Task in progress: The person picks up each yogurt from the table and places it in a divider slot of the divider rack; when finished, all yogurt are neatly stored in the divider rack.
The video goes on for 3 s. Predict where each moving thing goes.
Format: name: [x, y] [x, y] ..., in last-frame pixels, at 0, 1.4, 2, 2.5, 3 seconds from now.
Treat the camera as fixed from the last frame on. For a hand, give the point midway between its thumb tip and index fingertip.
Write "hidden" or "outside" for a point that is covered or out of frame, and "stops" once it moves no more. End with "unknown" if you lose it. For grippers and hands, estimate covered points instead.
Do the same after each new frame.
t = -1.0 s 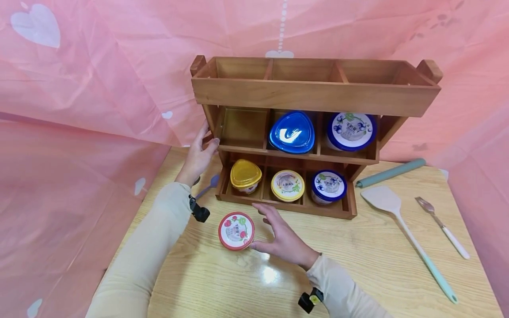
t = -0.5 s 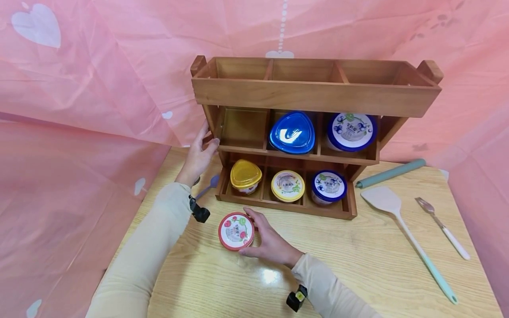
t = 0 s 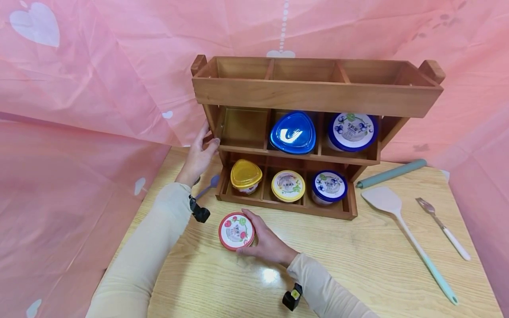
red-rimmed strawberry yogurt cup: [236, 231] [247, 187] [234, 139] [232, 126] [234, 128]
right hand: [247, 230] [260, 185] [247, 137] [243, 125] [246, 126]

